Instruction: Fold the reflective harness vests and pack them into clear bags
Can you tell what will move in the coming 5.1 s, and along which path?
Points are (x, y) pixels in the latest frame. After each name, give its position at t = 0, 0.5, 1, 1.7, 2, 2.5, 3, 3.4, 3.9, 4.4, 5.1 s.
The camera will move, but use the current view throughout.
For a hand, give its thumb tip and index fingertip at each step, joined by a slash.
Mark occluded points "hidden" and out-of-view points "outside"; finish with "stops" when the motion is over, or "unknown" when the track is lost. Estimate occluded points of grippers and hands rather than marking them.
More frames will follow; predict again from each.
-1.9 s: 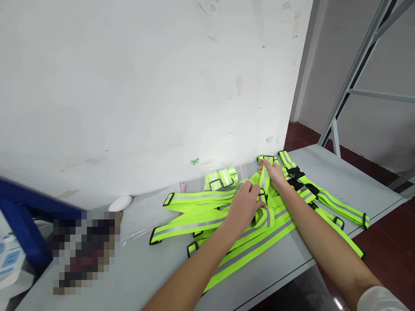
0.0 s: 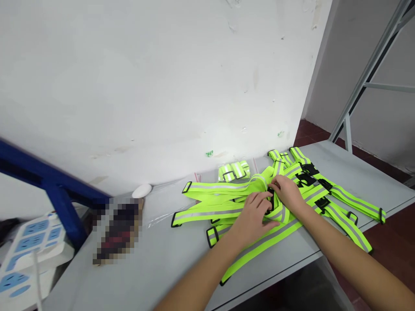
left hand: (280, 223)/(274, 214) (275, 219)/(282, 207) (275, 218)/(282, 206) (277, 216)/(280, 201) (274, 217)/(280, 207) (275, 223)/(284, 207) (272, 222)/(282, 201) (272, 220)/(281, 200) (276, 215)/(278, 197) (276, 214)/(279, 197) (264, 219)/(280, 200)
right hand: (270, 183)/(272, 187) (281, 164)/(282, 163) (274, 160)/(277, 157) (287, 185)/(283, 181) (281, 181)/(291, 168) (277, 191)/(275, 190) (278, 188)/(279, 197) (271, 173)/(285, 178) (275, 175)/(276, 175) (284, 214)/(283, 215) (282, 223)/(272, 211)

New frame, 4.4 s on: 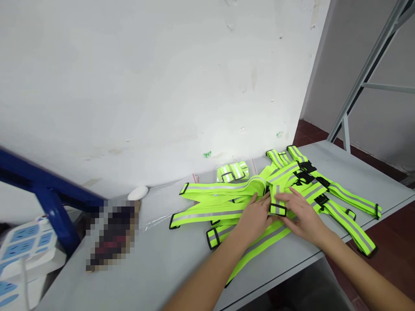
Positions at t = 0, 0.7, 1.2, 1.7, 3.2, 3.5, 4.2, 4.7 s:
neon green reflective harness vest: (257, 189) (256, 188) (253, 187) (249, 181) (243, 187) (253, 185) (241, 184) (238, 192)
left hand: (276, 216)/(279, 198) (264, 220)/(280, 201) (268, 212)/(274, 194) (226, 192)/(224, 184) (165, 205)/(176, 186) (185, 210)/(198, 191) (169, 208)/(178, 192) (240, 208)/(230, 181)
right hand: (284, 215)/(283, 216) (282, 224)/(272, 212) (280, 206)/(271, 202) (267, 161)/(269, 155) unknown

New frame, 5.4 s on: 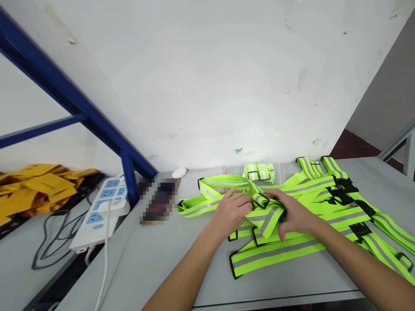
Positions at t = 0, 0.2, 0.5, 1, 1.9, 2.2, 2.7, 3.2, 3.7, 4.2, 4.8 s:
neon green reflective harness vest: (254, 207) (252, 208) (254, 203) (256, 208) (270, 212) (269, 217) (276, 217) (277, 212) (283, 219) (267, 210) (261, 204)
left hand: (243, 206)/(249, 213) (249, 228)/(249, 213) (260, 222)/(250, 194) (266, 226)/(265, 221) (268, 260)/(280, 261) (235, 253)/(257, 226) (264, 230)/(283, 201) (263, 219)/(272, 192) (229, 179)/(242, 179) (208, 165)/(217, 161) (268, 241)/(278, 202)
right hand: (272, 239)/(264, 193) (270, 209)/(264, 199) (273, 200)/(267, 191) (274, 196)/(271, 194) (321, 164)/(308, 171) (308, 169)/(309, 166) (309, 224)/(285, 211) (310, 214)/(291, 207) (312, 230)/(298, 223) (294, 222)/(281, 219) (291, 207)/(273, 192)

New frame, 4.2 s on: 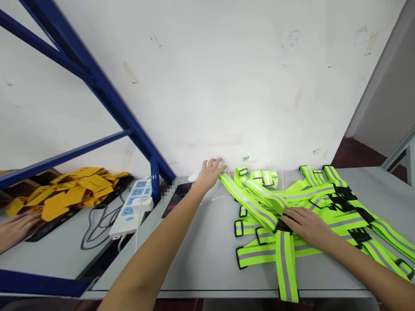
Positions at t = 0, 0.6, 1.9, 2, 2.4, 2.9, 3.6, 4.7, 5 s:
neon green reflective harness vest: (269, 211) (264, 204) (261, 224) (258, 223) (253, 227) (253, 235) (240, 232) (239, 231) (237, 227)
left hand: (219, 170)/(227, 167) (269, 238)/(278, 202) (208, 240)/(225, 224) (205, 238)/(221, 220) (206, 236)/(212, 212) (294, 288)/(289, 251) (276, 274)/(281, 268) (239, 251)/(239, 241) (236, 246)/(236, 231)
right hand: (293, 222)/(282, 219) (291, 209)/(274, 194) (325, 229)/(306, 220) (330, 233)/(310, 220) (330, 247)/(304, 225) (306, 249)/(294, 239) (249, 242)/(251, 231) (249, 247)/(253, 248) (251, 248)/(255, 250)

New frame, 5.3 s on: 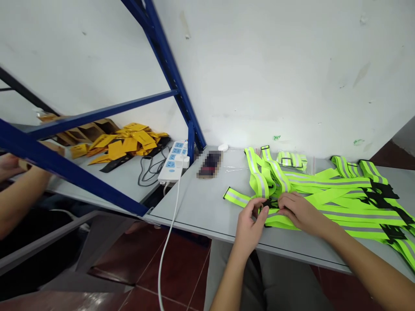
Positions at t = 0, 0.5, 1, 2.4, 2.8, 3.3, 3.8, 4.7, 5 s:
neon green reflective harness vest: (266, 192) (268, 192) (267, 193) (267, 194) (275, 189) (279, 184) (282, 181) (286, 184) (287, 183)
left hand: (266, 206)/(267, 201) (266, 206)/(267, 203) (257, 197)/(255, 191) (265, 214)/(260, 197) (269, 200)/(271, 191) (256, 206)/(267, 195) (270, 187)/(285, 177) (293, 196)/(292, 185) (282, 189)/(283, 182)
right hand: (279, 209)/(282, 214) (275, 228)/(274, 207) (274, 218)/(264, 206) (285, 205)/(277, 200) (297, 194)/(293, 190) (293, 191)/(285, 190) (286, 202)/(278, 201) (289, 191)/(293, 188) (297, 196)/(294, 186)

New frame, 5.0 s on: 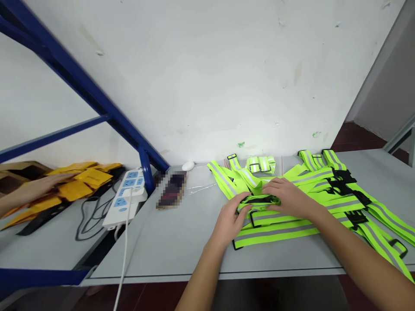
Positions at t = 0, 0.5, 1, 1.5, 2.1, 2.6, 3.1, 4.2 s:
left hand: (249, 204)/(251, 194) (249, 209)/(256, 202) (251, 209)/(249, 211) (245, 205)/(244, 207) (251, 204)/(249, 202) (245, 203)/(241, 209) (251, 206)/(248, 202) (266, 208)/(259, 199)
right hand: (266, 207)/(262, 197) (266, 205)/(264, 199) (262, 210)/(271, 199) (271, 215)/(271, 197) (269, 203)/(265, 194) (259, 203)/(258, 189) (262, 197)/(264, 191) (268, 196)/(267, 199)

